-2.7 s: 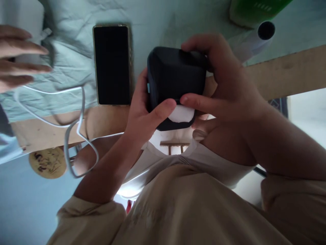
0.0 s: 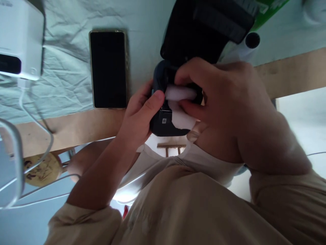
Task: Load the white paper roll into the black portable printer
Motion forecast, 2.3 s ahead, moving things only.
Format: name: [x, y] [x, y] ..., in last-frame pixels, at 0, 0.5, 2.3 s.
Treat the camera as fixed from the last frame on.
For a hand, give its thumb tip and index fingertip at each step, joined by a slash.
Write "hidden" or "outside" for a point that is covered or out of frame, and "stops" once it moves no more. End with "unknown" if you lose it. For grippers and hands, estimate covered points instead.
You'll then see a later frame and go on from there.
black portable printer: [176, 97] [166, 88] [167, 91]
white paper roll with narrow core: [181, 94] [253, 44] [207, 75]
white paper roll with wide core: [243, 49] hidden [179, 75]
left hand: [163, 84]/[171, 87] [130, 76]/[155, 82] [151, 81]/[162, 81]
right hand: [182, 104]/[176, 84] [224, 64]/[223, 49] [181, 86]/[176, 69]

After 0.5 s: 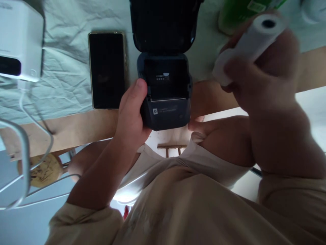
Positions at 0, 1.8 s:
white paper roll with narrow core: [250, 45] [205, 76]
left hand: [128, 77]/[153, 83] [148, 82]/[160, 82]
right hand: [221, 65]/[221, 49] [179, 87]/[173, 70]

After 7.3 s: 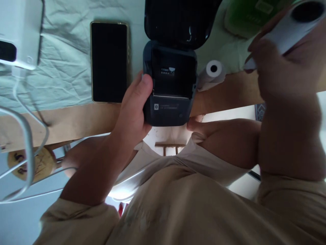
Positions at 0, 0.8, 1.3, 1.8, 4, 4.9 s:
black portable printer: [169, 83] [171, 82] [169, 82] [171, 86] [174, 83] [177, 86]
white paper roll with narrow core: [211, 74] [212, 73] [215, 61] [191, 79] [173, 115] [174, 116]
white paper roll with wide core: [285, 34] [248, 58] stops
left hand: [131, 63]/[163, 77] [142, 66]/[164, 80] [135, 69]/[157, 75] [152, 75]/[159, 75] unknown
right hand: [249, 48]/[250, 33] [201, 86]/[203, 51] [208, 72]/[222, 16] [186, 91]/[182, 73] [185, 91]/[183, 42] [190, 99]/[182, 51]

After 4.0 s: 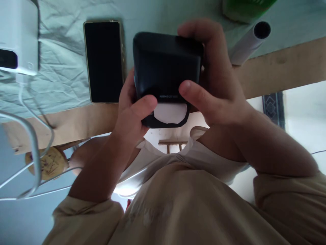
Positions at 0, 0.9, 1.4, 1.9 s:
black portable printer: [167, 78] [171, 81] [178, 83] [168, 76]
right hand: [178, 86]/[174, 33] [184, 95]/[175, 43] [195, 92]/[182, 43] [181, 84]/[174, 32]

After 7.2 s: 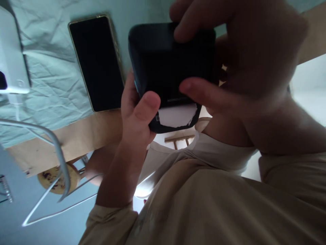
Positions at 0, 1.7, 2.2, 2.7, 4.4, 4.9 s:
black portable printer: [172, 75] [173, 82] [171, 81] [163, 78] [169, 82] [166, 80]
white paper roll with narrow core: hidden hidden hidden [201, 46] hidden [166, 80]
white paper roll with wide core: hidden [182, 80] [230, 32] outside [224, 32] [224, 32]
left hand: [136, 91]/[154, 65] [157, 81]/[165, 67] [141, 72]/[158, 66] [123, 74]/[140, 59] [148, 78]/[154, 63] [167, 91]/[154, 75]
right hand: [193, 62]/[175, 52] [185, 61]/[183, 56] unknown

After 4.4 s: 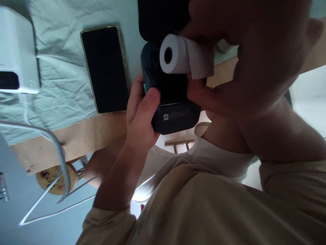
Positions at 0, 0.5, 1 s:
black portable printer: [172, 88] [169, 86] [173, 81]
white paper roll with narrow core: hidden [169, 86] [177, 109]
left hand: [153, 84]/[158, 71] [170, 97]/[158, 81] [174, 111]/[154, 75]

